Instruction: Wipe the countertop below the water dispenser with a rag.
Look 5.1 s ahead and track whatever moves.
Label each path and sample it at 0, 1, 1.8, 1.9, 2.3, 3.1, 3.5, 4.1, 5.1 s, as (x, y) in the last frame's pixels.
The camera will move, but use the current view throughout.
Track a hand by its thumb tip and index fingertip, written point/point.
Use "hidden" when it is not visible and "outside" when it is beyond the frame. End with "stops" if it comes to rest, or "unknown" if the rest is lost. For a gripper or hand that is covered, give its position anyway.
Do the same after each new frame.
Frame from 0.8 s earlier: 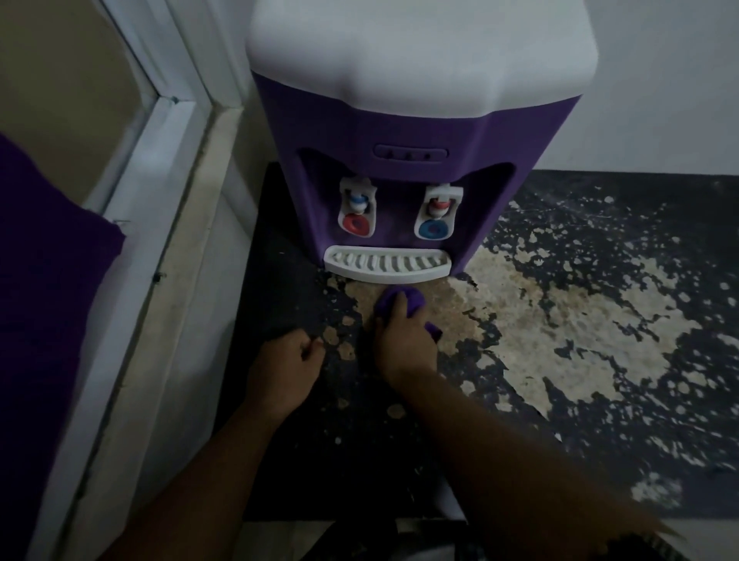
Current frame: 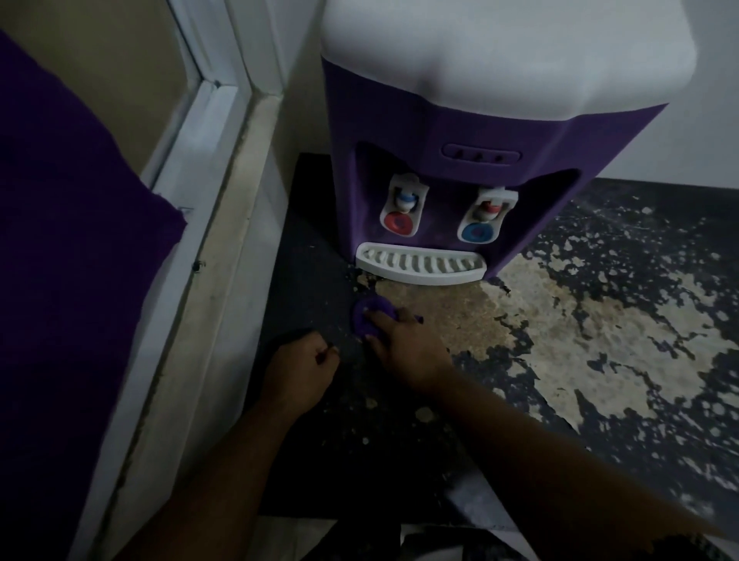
purple rag: (374, 316) (347, 279) (388, 306) (389, 303) (409, 299) (434, 298) (458, 297) (416, 300) (304, 283)
left hand: (333, 347)/(320, 365) (329, 345)/(319, 365) (330, 346)/(318, 365) (329, 345)/(317, 366) (330, 346)/(319, 363) (332, 345)/(317, 365) (332, 347)/(317, 365) (333, 348)/(323, 363) (292, 356)/(294, 371)
right hand: (369, 333)/(368, 305) (346, 288)/(346, 273) (377, 317)/(386, 305) (378, 312)/(385, 300) (401, 310)/(412, 294) (421, 309)/(430, 285) (442, 306)/(452, 284) (401, 303)/(419, 289) (294, 294)/(299, 270)

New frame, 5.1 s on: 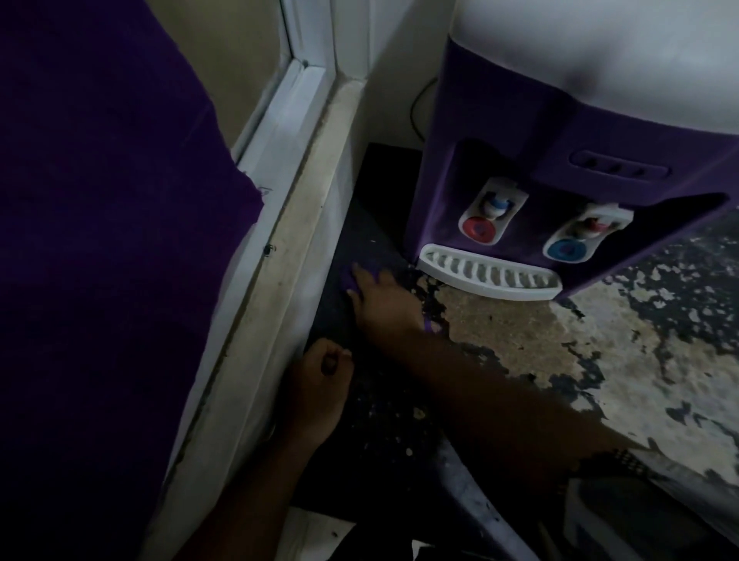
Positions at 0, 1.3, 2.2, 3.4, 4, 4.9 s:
purple rag: (363, 278) (408, 358) (475, 335) outside outside (723, 368)
left hand: (345, 352)/(345, 367) (340, 366)/(335, 390) (398, 374)/(391, 400) (730, 377)/(736, 388) outside (710, 392)/(694, 328)
right hand: (352, 288)/(358, 264) (364, 381)/(363, 371) (454, 344)/(464, 327) outside outside outside

